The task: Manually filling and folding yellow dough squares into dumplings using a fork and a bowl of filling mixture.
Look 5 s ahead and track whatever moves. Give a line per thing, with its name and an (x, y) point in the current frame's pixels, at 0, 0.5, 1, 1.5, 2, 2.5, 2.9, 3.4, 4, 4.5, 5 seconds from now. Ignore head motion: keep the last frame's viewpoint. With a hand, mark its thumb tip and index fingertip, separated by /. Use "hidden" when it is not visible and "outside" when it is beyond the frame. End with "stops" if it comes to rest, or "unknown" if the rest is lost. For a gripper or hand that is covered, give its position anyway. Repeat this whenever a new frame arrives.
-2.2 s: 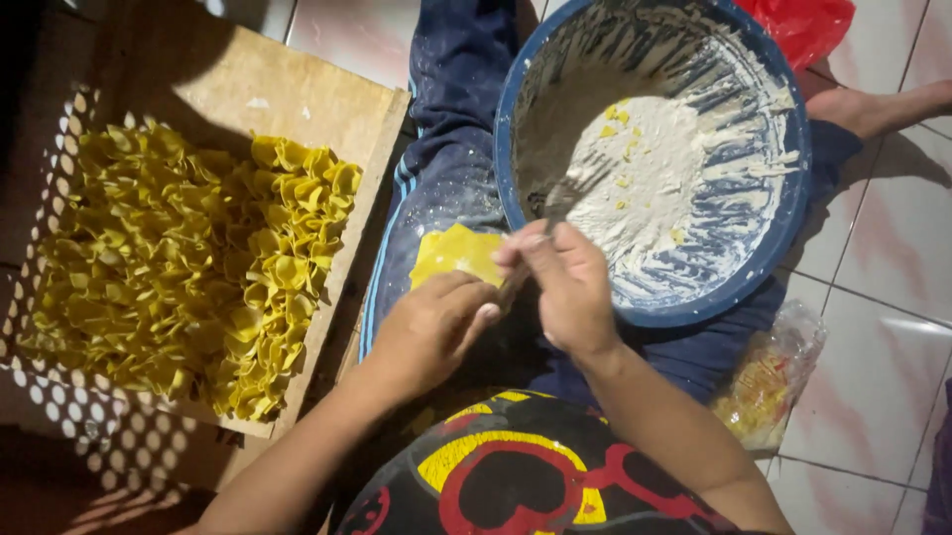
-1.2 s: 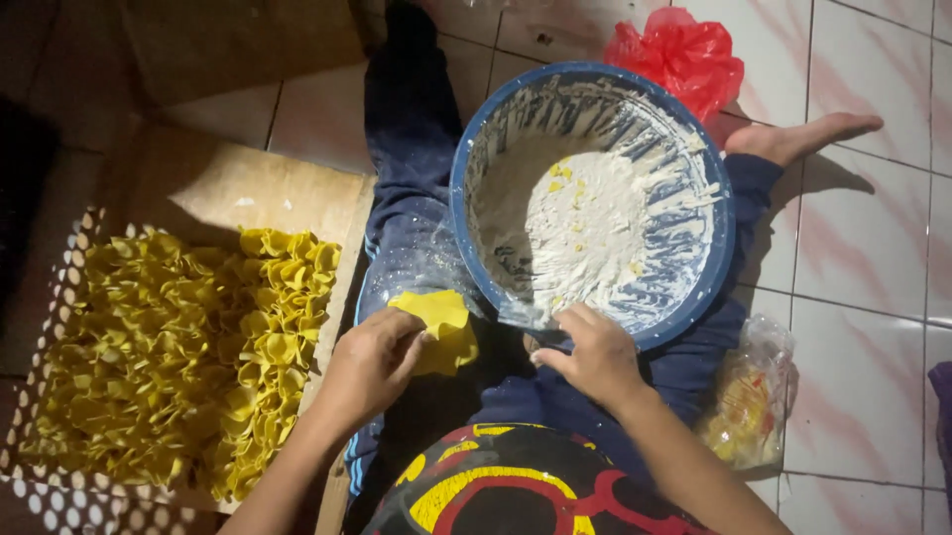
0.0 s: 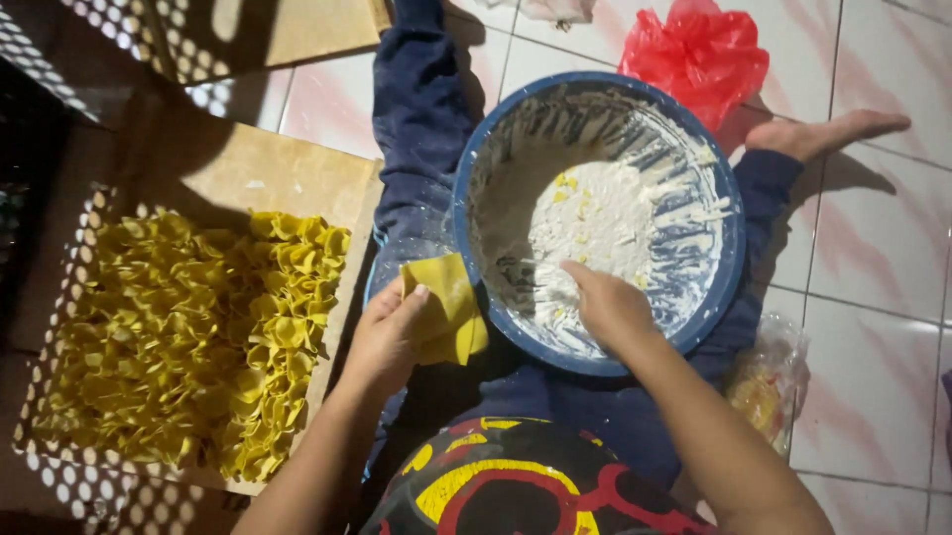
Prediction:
metal fork: (547, 266) (523, 258) (515, 264) (515, 277) (529, 282) (526, 277) (524, 261) (501, 284) (490, 312) (517, 256) (497, 278)
yellow dough square: (436, 291) (434, 300) (427, 298) (425, 299) (426, 300) (426, 300) (419, 281) (444, 273) (471, 287) stops
left hand: (419, 292)/(430, 286) (415, 299)/(427, 288) (410, 296)/(423, 288) (409, 295)/(423, 291) (409, 294)/(422, 289) (406, 298)/(420, 296) (384, 279)/(399, 289) (399, 261)/(427, 253) (451, 271)/(471, 308) (439, 267)/(479, 259) (472, 289)/(475, 266)
right hand: (585, 289)/(564, 269) (549, 265)/(535, 255) (541, 270)/(524, 258) (542, 276)/(525, 268) (551, 287)/(539, 286) (543, 283)/(531, 278) (549, 282)/(537, 265) (535, 307)/(524, 291) (488, 314)/(477, 291) (487, 278)/(493, 276) (475, 276)/(478, 285)

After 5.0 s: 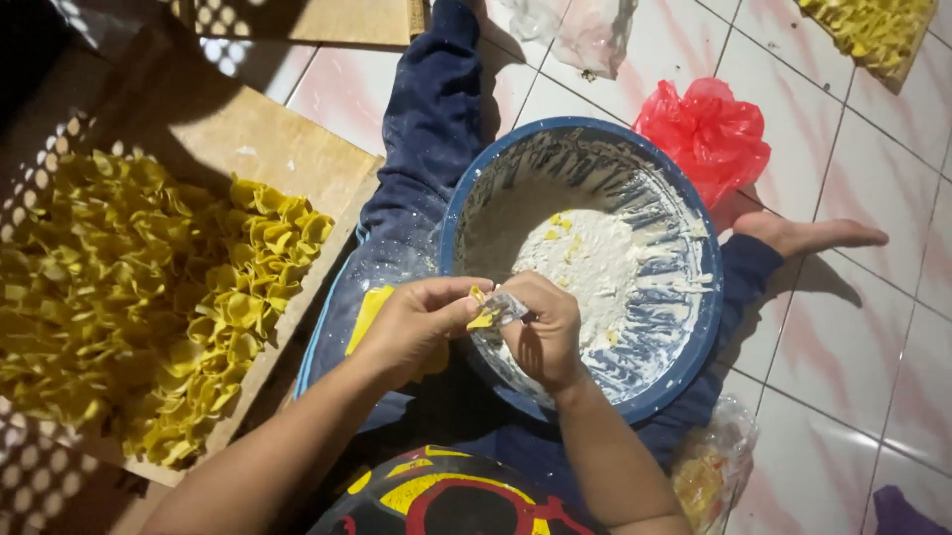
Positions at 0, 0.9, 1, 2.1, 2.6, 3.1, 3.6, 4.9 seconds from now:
metal fork: (506, 308) (528, 268) (530, 272) (516, 272) (531, 272) (516, 286) (518, 321) (473, 331)
yellow dough square: (480, 308) (506, 286) (517, 288) hidden hidden hidden hidden hidden
yellow dough square: (372, 315) (372, 315) (372, 315) (372, 315) (372, 315) (395, 326) (379, 301) (452, 293)
left hand: (476, 313)/(482, 291) (488, 298)/(501, 276) (493, 318)/(510, 273) (229, 192)/(222, 185) (268, 212)/(259, 201) (422, 376)/(417, 376) (360, 292)/(382, 300) (457, 275)/(474, 312)
right hand: (484, 302)/(486, 310) (502, 306)/(510, 281) (510, 298)/(511, 290) (517, 286)/(502, 277) (549, 287)/(541, 279) (537, 301)/(525, 295) (519, 311)/(514, 308) (485, 305)/(475, 306)

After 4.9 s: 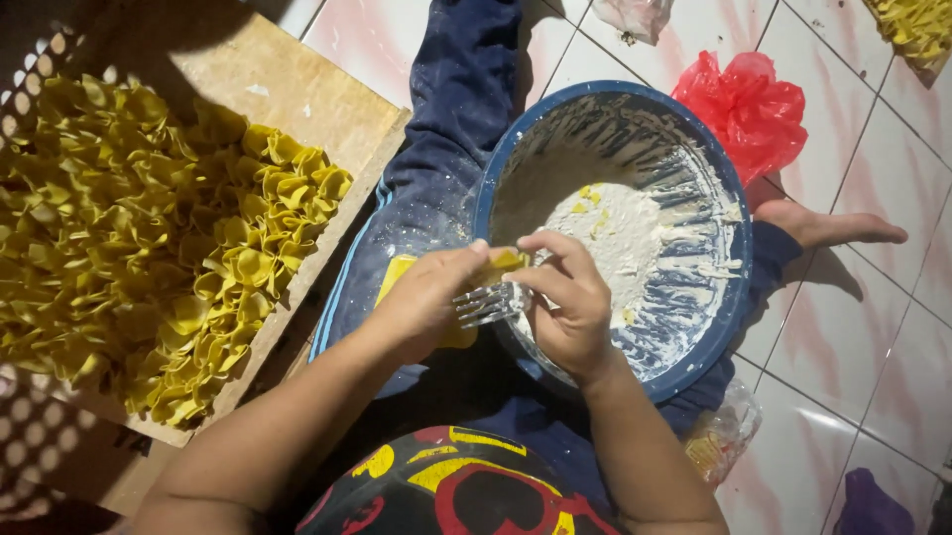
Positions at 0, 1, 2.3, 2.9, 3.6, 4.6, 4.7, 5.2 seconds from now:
metal fork: (498, 302) (510, 300) (549, 248) (583, 254) (567, 258) (541, 280) (539, 285) (557, 253)
yellow dough square: (500, 262) (491, 282) (460, 240) hidden hidden hidden hidden hidden
yellow dough square: (402, 276) (402, 276) (402, 276) (402, 276) (402, 276) (465, 292) (465, 292) (446, 236)
left hand: (488, 239)/(500, 281) (502, 287)/(506, 270) (467, 248)/(468, 223) (196, 91)/(191, 91) (225, 103)/(212, 76) (464, 331)/(458, 328) (460, 323)/(452, 319) (414, 207)/(435, 240)
right hand: (514, 275)/(504, 275) (502, 293)/(493, 278) (541, 276)/(537, 246) (570, 277)/(564, 266) (588, 283)/(584, 270) (551, 286)/(543, 284) (543, 288)/(537, 284) (570, 272)/(562, 259)

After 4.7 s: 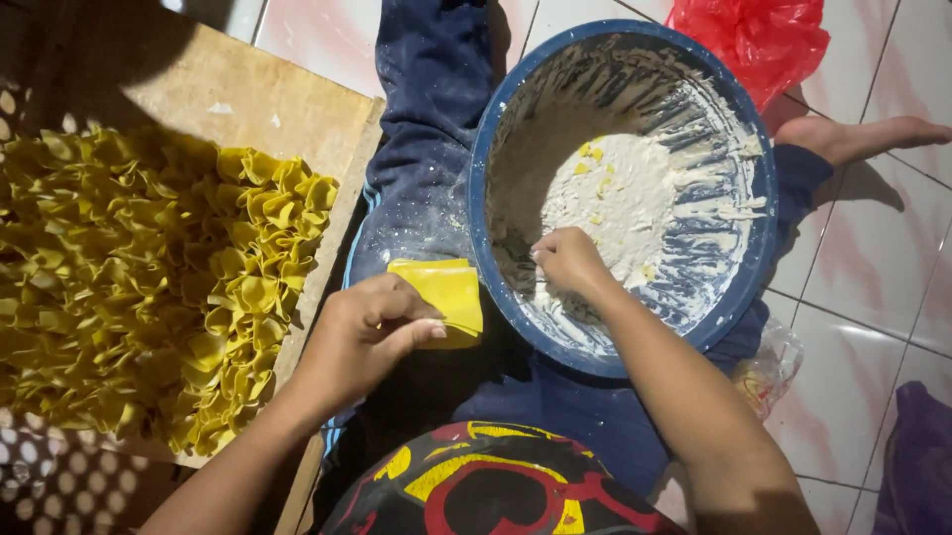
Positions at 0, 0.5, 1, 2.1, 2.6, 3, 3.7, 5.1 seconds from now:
metal fork: (534, 259) (540, 228) (498, 250) (516, 278) (522, 260) (548, 251) (497, 240) (540, 206)
yellow dough square: (439, 300) (406, 247) (466, 236) (482, 268) (487, 274) (499, 262) (417, 238) hidden
left hand: (440, 333)/(432, 329) (366, 222)/(397, 251) (412, 227)/(443, 224) (473, 266)/(483, 240) (482, 277)/(486, 251) (489, 270)/(488, 242) (415, 245)/(413, 227) (383, 264)/(374, 271)
right hand: (538, 261)/(532, 258) (557, 247)/(547, 234) (526, 273)/(518, 255) (484, 279)/(490, 253) (513, 267)/(503, 246) (514, 262)/(508, 250) (513, 264)/(495, 247) (570, 229)/(558, 217)

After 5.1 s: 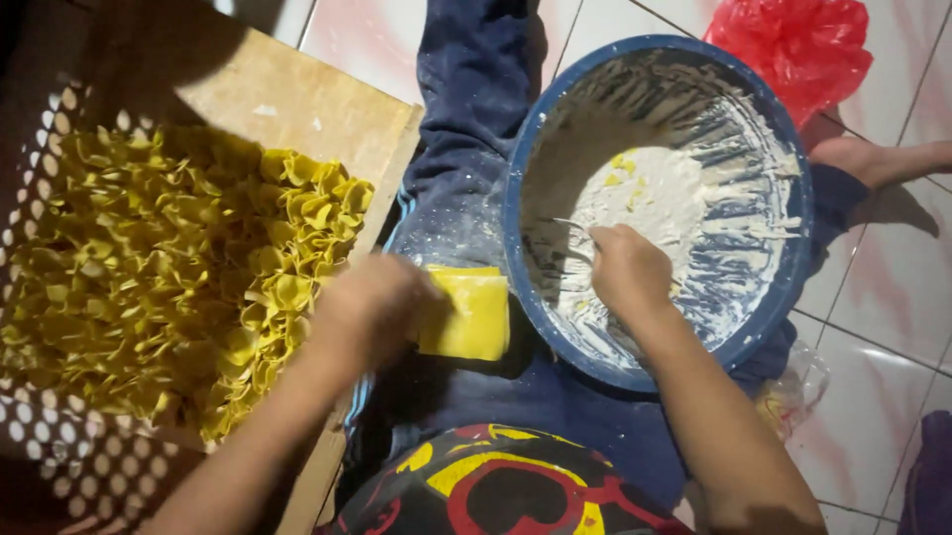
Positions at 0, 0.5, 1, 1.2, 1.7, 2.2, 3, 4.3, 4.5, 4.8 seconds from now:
metal fork: (574, 226) (567, 231) (564, 249) (565, 289) (577, 273) (565, 279) (599, 280) (572, 286) (555, 286) (559, 249)
yellow dough square: (467, 312) (465, 312) (438, 285) (431, 277) (475, 260) (494, 248) (538, 288) (568, 301) (553, 305) (370, 198)
left hand: (423, 279)/(415, 285) (490, 362)/(487, 357) (409, 281)/(426, 280) (391, 262)/(413, 237) (451, 254)/(463, 247) (489, 280)/(478, 232) (524, 285)/(542, 255) (552, 319)/(572, 290) (557, 320)/(562, 301) (383, 211)/(389, 191)
right hand: (603, 250)/(591, 238) (594, 255)/(582, 250) (584, 264)/(570, 257) (564, 277)/(558, 273) (594, 295)/(583, 278) (593, 312)/(586, 289) (574, 282)/(575, 279) (576, 289)/(567, 283) (555, 295)/(553, 289) (575, 283)/(572, 264)

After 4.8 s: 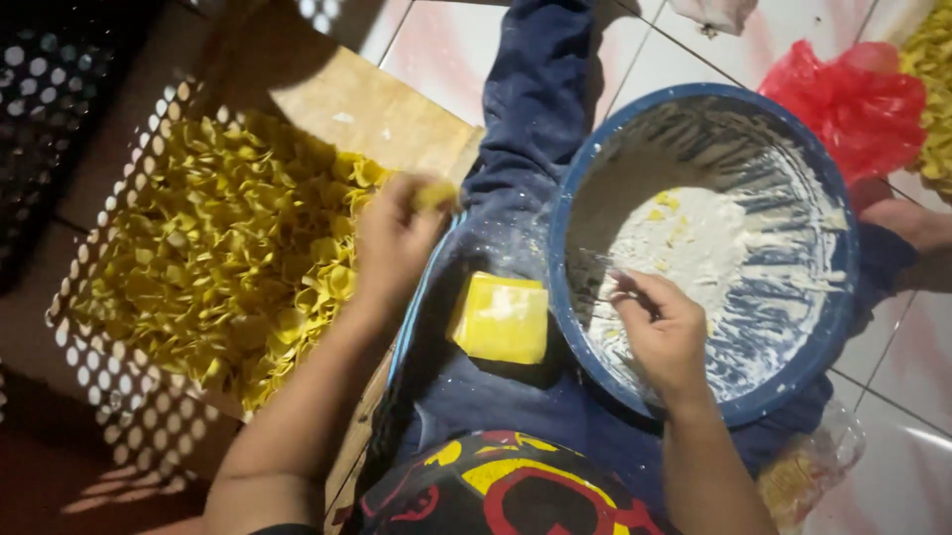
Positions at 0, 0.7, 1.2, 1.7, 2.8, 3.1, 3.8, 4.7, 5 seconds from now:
metal fork: (602, 265) (606, 270) (631, 271) (618, 282) (601, 296) (593, 305) (591, 325) (612, 315) (645, 297)
yellow dough square: (434, 195) (227, 105) (259, 121) stops
yellow dough square: (503, 318) (503, 318) (503, 318) (534, 319) (551, 282) (552, 285) (573, 323) (579, 324) (597, 327)
left hand: (443, 208)/(451, 191) (210, 120)/(208, 104) (449, 248)/(443, 264) (539, 369)/(540, 363) (518, 260)/(532, 256) (498, 263)/(516, 258) (542, 278)/(574, 263) (564, 322)/(564, 300) (575, 327)/(576, 303)
right hand: (615, 299)/(613, 280) (622, 300)/(622, 284) (656, 293)/(652, 293) (635, 300)/(628, 299) (616, 321)/(612, 301) (615, 325)/(615, 308) (591, 307)/(585, 299) (607, 319)/(606, 300) (605, 316)/(600, 305)

